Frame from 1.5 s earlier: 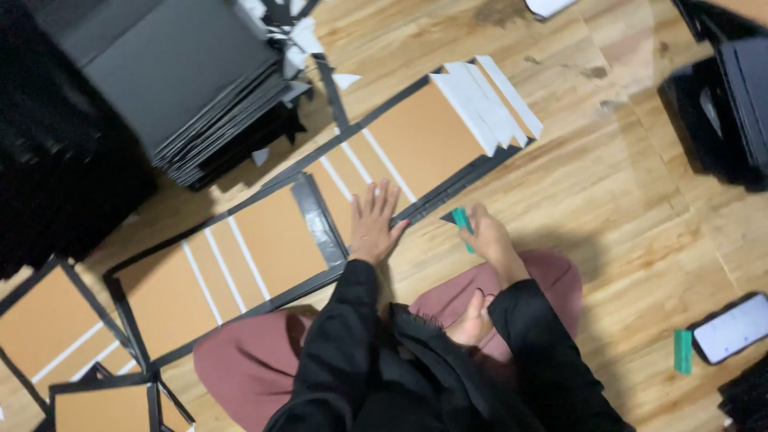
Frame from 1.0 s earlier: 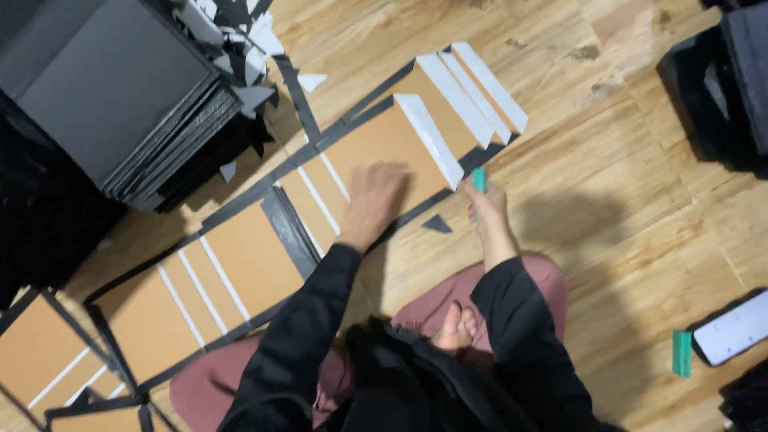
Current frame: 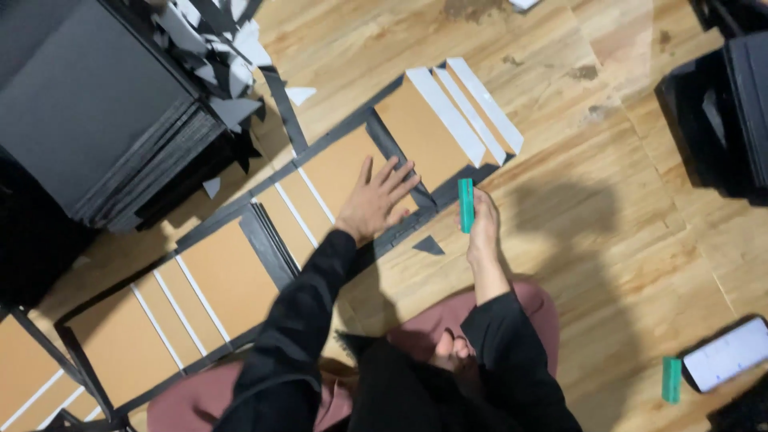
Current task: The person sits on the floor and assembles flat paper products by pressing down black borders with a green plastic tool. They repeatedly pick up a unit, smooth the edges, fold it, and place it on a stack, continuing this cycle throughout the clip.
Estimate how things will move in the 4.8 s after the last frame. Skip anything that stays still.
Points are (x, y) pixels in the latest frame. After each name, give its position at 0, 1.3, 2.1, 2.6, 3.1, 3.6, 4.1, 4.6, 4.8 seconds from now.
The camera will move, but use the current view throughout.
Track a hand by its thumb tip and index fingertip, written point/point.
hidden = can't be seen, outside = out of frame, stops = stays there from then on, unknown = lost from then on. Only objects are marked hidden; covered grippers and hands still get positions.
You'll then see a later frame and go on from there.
green plastic smoothing tool: (466, 204) (423, 204) (442, 278) stops
bundle of black-bordered cardboard covers: (178, 310) (178, 310) (198, 291) (178, 309) (312, 214) (307, 226) (280, 264) (271, 362) (287, 372)
black-bordered cardboard cover: (318, 204) (321, 208) (314, 222) (314, 222) hidden hidden hidden hidden hidden
left hand: (407, 207)/(421, 176) (402, 205)/(400, 183) (113, 370)/(85, 379) (96, 381)/(75, 393) (209, 294)/(194, 293) (208, 268)/(200, 274) (118, 363)/(78, 340) (163, 422)/(183, 392) (222, 388)/(213, 379)
right hand: (476, 196)/(467, 190) (429, 213)/(429, 201) (334, 272)/(342, 261) (272, 277)/(300, 260) (412, 168)/(425, 154) (397, 178)/(429, 168) (415, 247)/(436, 218) (390, 312)/(383, 315) (413, 349)/(395, 355)

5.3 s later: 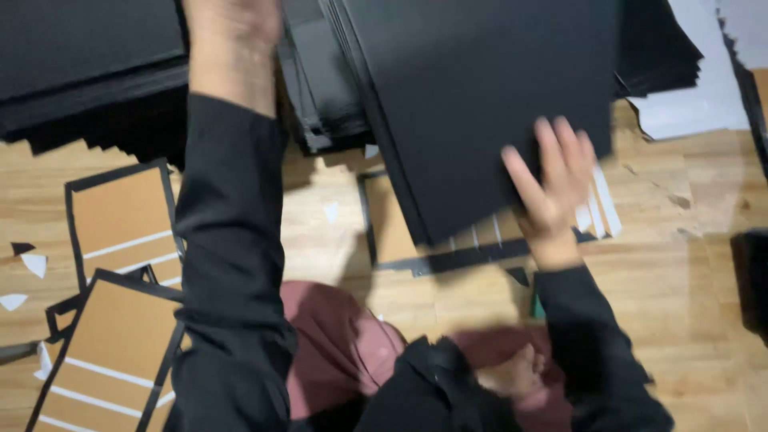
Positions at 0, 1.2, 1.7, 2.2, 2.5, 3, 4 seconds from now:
green plastic smoothing tool: (536, 305) (532, 281) (547, 268) (544, 265) (544, 268) (547, 266) (554, 266)
bundle of black-bordered cardboard covers: (486, 84) (376, 74) stops
black-bordered cardboard cover: (480, 234) (414, 207) (398, 214) (397, 208) (398, 215) (403, 214) (391, 213)
left hand: (324, 46)/(290, 7) (369, 269)/(371, 238) (476, 215)/(495, 209) (485, 217)/(492, 220) (480, 220)/(491, 224) (485, 219)/(495, 222) (464, 232)/(481, 222)
right hand: (518, 169)/(504, 159) (518, 289)/(539, 271) (536, 267)/(550, 255) (534, 266)/(545, 254) (534, 267)/(545, 255) (538, 267)/(547, 254) (545, 261)/(552, 257)

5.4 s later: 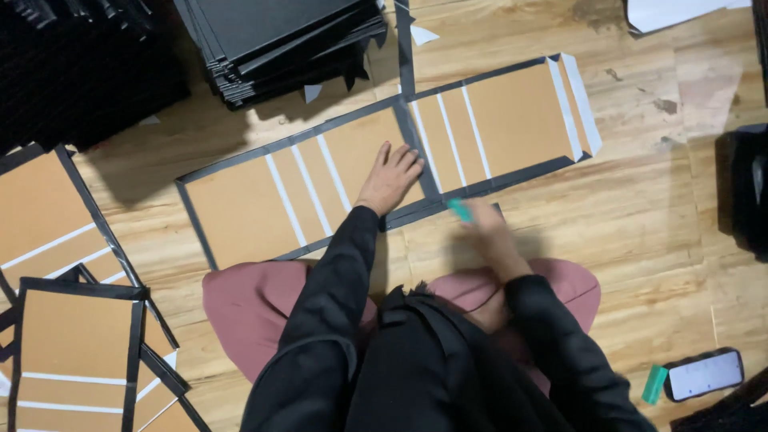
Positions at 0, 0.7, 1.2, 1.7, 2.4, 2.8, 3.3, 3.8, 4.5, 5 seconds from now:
green plastic smoothing tool: (460, 211) (579, 242) (579, 242) (579, 242) (510, 128) (478, 117) (483, 197) (491, 198) (568, 243) (625, 276)
black-bordered cardboard cover: (310, 190) (272, 212) (242, 212) stops
black-bordered cardboard cover: (480, 130) (435, 154) (402, 153) (408, 152) (392, 155) (392, 157) (386, 160) (383, 156) (371, 136) (361, 153)
black-bordered cardboard cover: hidden (527, 118) (527, 118) (527, 118) (527, 118) (527, 118) (527, 118) (527, 118) (527, 118) (454, 139)
left hand: (413, 174)/(419, 166) (421, 211)/(422, 185) (509, 167)/(533, 159) (498, 178)/(513, 170) (472, 181)/(492, 156) (470, 178)/(481, 158) (464, 187)/(491, 156) (466, 187)/(487, 157) (464, 179)/(467, 156) (453, 200)/(460, 176)
right hand: (461, 222)/(467, 205) (530, 182)/(549, 174) (494, 197)/(518, 182) (511, 195)/(523, 183) (506, 136)/(511, 112) (474, 124)/(476, 113) (479, 205)/(485, 194) (482, 208)/(487, 193) (588, 188)/(598, 195) (539, 150)/(539, 157)

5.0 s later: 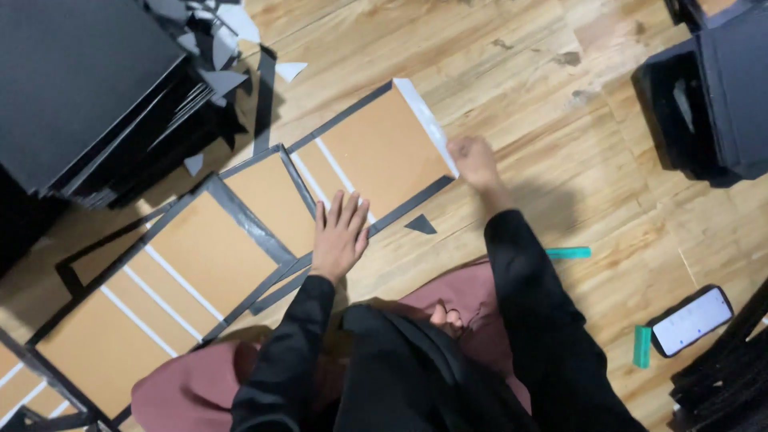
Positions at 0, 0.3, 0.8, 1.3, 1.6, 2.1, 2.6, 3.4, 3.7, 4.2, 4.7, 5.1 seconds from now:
green plastic smoothing tool: (568, 253) (568, 253) (568, 253) (550, 263) (492, 172) (379, 149) (422, 225) (461, 245) stops
black-bordered cardboard cover: (162, 300) (162, 300) (162, 300) (162, 300) (162, 300) (162, 300) (162, 300) (156, 303) (181, 282) (181, 283) (284, 232) (295, 249)
black-bordered cardboard cover: (266, 198) (266, 198) (266, 198) (266, 198) (266, 198) (266, 198) (266, 198) (266, 198) (266, 198) (266, 198) (266, 198) (174, 217)
black-bordered cardboard cover: (360, 162) (348, 174) (345, 174) (337, 188) (337, 185) (334, 186) (340, 194) (335, 201) (335, 201) (335, 201) hidden hidden
left hand: (368, 231)/(369, 204) (387, 216)/(419, 181) (400, 211)/(419, 170) (394, 215)/(402, 184) (393, 208)/(398, 179) (388, 203)/(388, 183) (391, 208)/(386, 193) (104, 344)/(67, 357) (116, 317)/(81, 319) (99, 312)/(61, 331) (175, 267)/(152, 270) (167, 278)/(162, 268)
right hand: (448, 148)/(453, 152) (416, 191)/(431, 166) (467, 218)/(459, 193) (553, 271)/(554, 250) (489, 184)/(495, 173) (375, 155)/(382, 142) (417, 231)/(424, 216) (273, 228)/(289, 214) (259, 226)/(296, 211) (274, 228)/(298, 201) (391, 165)/(411, 159) (402, 207)/(418, 188)

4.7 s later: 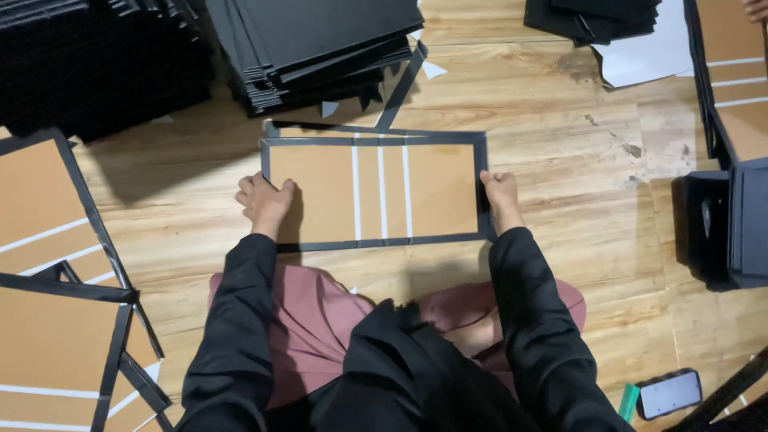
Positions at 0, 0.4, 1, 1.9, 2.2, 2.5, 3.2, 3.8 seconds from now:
black-bordered cardboard cover: (378, 192) (399, 205) (427, 227) (486, 109) outside outside stops
black-bordered cardboard cover: (314, 131) (336, 134) hidden hidden hidden hidden hidden hidden
left hand: (286, 182)/(257, 178) (297, 183)/(292, 174) (356, 244)/(341, 193) unknown
right hand: (482, 173)/(495, 177) (496, 206)/(510, 196) (522, 237)/(533, 222) (597, 245)/(578, 194) (402, 63)/(375, 52) (451, 101)/(452, 53) (638, 215)/(634, 208) (567, 225)/(562, 227)

